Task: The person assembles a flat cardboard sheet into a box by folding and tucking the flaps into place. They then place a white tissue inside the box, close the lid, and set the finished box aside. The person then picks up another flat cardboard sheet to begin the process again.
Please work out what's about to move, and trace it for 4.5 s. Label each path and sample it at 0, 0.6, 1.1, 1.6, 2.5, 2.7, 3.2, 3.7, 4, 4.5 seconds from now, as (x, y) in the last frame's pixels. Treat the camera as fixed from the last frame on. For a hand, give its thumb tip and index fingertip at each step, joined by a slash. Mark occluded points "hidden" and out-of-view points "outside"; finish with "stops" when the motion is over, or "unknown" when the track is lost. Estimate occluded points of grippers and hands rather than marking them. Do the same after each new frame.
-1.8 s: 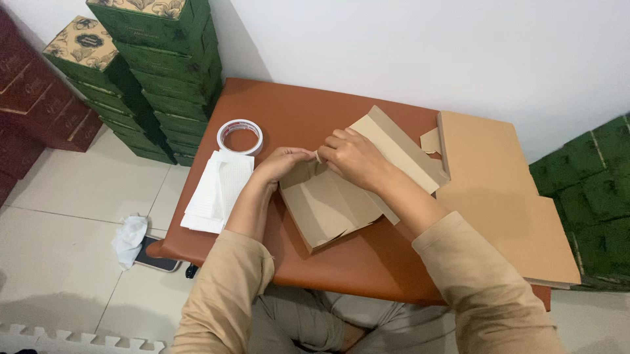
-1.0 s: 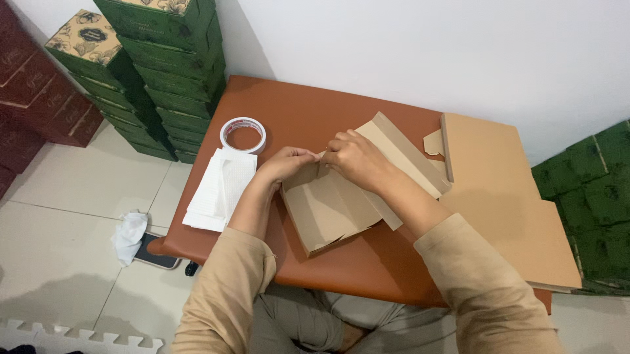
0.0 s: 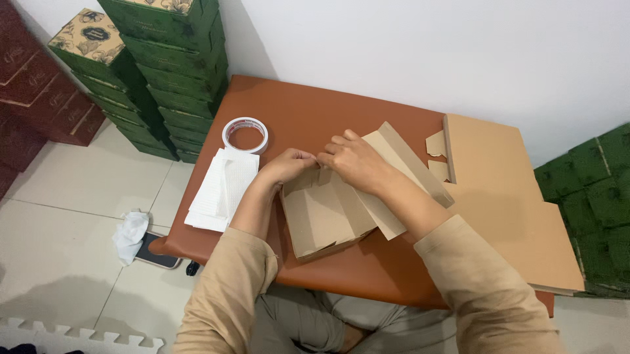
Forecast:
left hand: (311, 160)/(316, 164) (315, 161)/(320, 167) (317, 164)/(323, 169) (320, 165)/(325, 169) (324, 180)/(319, 167) (322, 175)/(322, 167) (322, 176)/(324, 168) (325, 173)/(321, 167) (328, 170)/(331, 168) (371, 251)/(368, 236)
right hand: (327, 164)/(328, 163) (323, 163)/(325, 162) (329, 166)/(328, 167) (335, 173)/(329, 171) (334, 171)/(331, 165) (337, 173)/(336, 168) (338, 178)/(339, 176) (342, 168)/(335, 152) (389, 217)/(383, 213) (394, 234)/(389, 231)

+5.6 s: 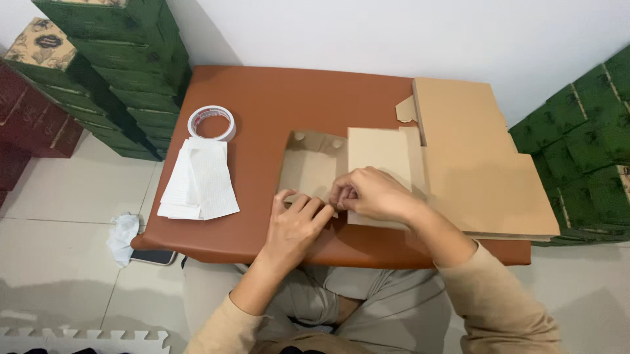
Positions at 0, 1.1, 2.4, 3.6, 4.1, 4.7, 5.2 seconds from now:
brown cardboard box with hinged lid: (345, 169) (338, 169) (331, 170) stops
left hand: (326, 207)/(321, 218) (324, 221)/(319, 210) (311, 205)/(312, 209) (310, 205)/(313, 212) (307, 204)/(309, 208) (309, 205)/(308, 214) (310, 207)/(308, 215)
right hand: (342, 207)/(336, 207) (330, 201)/(327, 202) (326, 205)/(322, 201) (323, 196)/(322, 195) stops

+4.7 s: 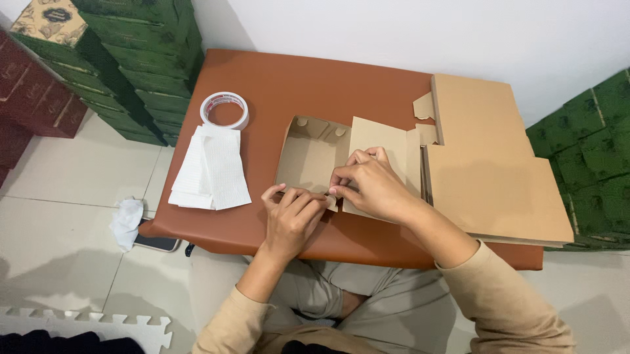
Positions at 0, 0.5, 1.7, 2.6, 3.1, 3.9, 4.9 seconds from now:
brown cardboard box with hinged lid: (346, 163) (346, 164) (346, 166) (344, 169) (345, 168) (364, 180) (368, 181)
left hand: (324, 201)/(323, 210) (325, 203)/(322, 210) (324, 202)/(328, 203) (326, 203)/(326, 207) (331, 207)/(329, 213) (323, 204)/(321, 194) (324, 209)/(318, 208)
right hand: (335, 191)/(338, 193) (334, 193)/(337, 194) (337, 200)/(338, 199) (340, 201)/(336, 202) (334, 204)/(332, 205) (335, 197)/(329, 196) (321, 190)/(309, 179)

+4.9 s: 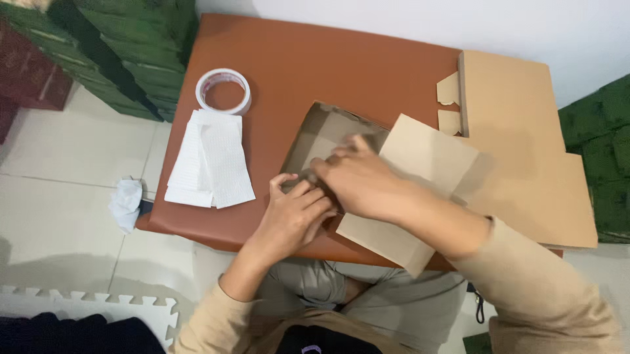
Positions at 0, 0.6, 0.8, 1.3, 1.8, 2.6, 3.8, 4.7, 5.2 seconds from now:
brown cardboard box with hinged lid: (382, 175) (350, 129) (347, 129) (356, 133) (361, 143) (358, 146) (363, 135) (379, 165) (375, 166)
left hand: (335, 210)/(329, 208) (346, 133)/(338, 127) (294, 93)/(281, 80) (311, 108)/(303, 99) (340, 105)/(346, 92) (338, 103)/(345, 97) (345, 89)/(320, 80) (397, 85)/(421, 32) (384, 88)/(384, 64)
right hand: (332, 188)/(320, 176) (448, 164)/(441, 146) (428, 143)/(426, 128) (404, 118)/(419, 102) (412, 123)/(422, 112) (407, 108)/(414, 102) (411, 112)/(416, 103) (418, 118)/(407, 126) (402, 124)/(408, 116)

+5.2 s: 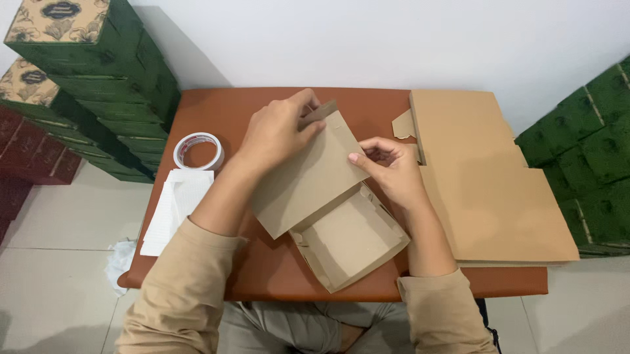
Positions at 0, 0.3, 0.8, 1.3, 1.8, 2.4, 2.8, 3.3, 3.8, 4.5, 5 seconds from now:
brown cardboard box with hinged lid: (325, 199) (324, 196) (300, 146) (300, 171) (311, 189) (314, 182) (322, 179) (325, 178) stops
left hand: (320, 130)/(317, 111) (315, 122)/(315, 112) (243, 144)/(233, 134) (281, 225)/(261, 198) (273, 231)/(287, 223) (295, 228)/(293, 229) (297, 220)/(299, 215) (305, 217)/(296, 214) (292, 216)/(285, 217) stops
right hand: (343, 159)/(347, 151) (344, 175)/(348, 162) (394, 166)/(414, 128) (347, 211)/(359, 182) (375, 210)/(356, 189) (332, 242)/(330, 244) (336, 238)/(335, 233) (336, 238)/(334, 230) (338, 244)/(326, 240) (332, 242)/(308, 224) (358, 260)/(333, 246)

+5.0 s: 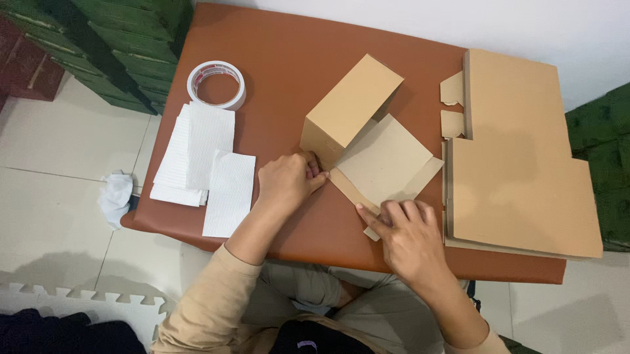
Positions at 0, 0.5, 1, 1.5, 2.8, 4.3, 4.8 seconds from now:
brown cardboard box with hinged lid: (366, 140) (366, 140) (335, 154) (348, 156) (351, 155) (343, 158) (339, 154)
left hand: (321, 176)/(313, 179) (319, 171)/(311, 173) (314, 232)/(325, 216) (275, 176)/(285, 185) (305, 208)/(308, 205) (297, 225)/(295, 220) (312, 214)/(308, 214)
right hand: (387, 232)/(361, 214) (426, 207)/(409, 184) (335, 229)/(338, 219) (374, 213)/(360, 205) (347, 210)/(340, 201) (330, 228)/(325, 230) (328, 228)/(328, 232)

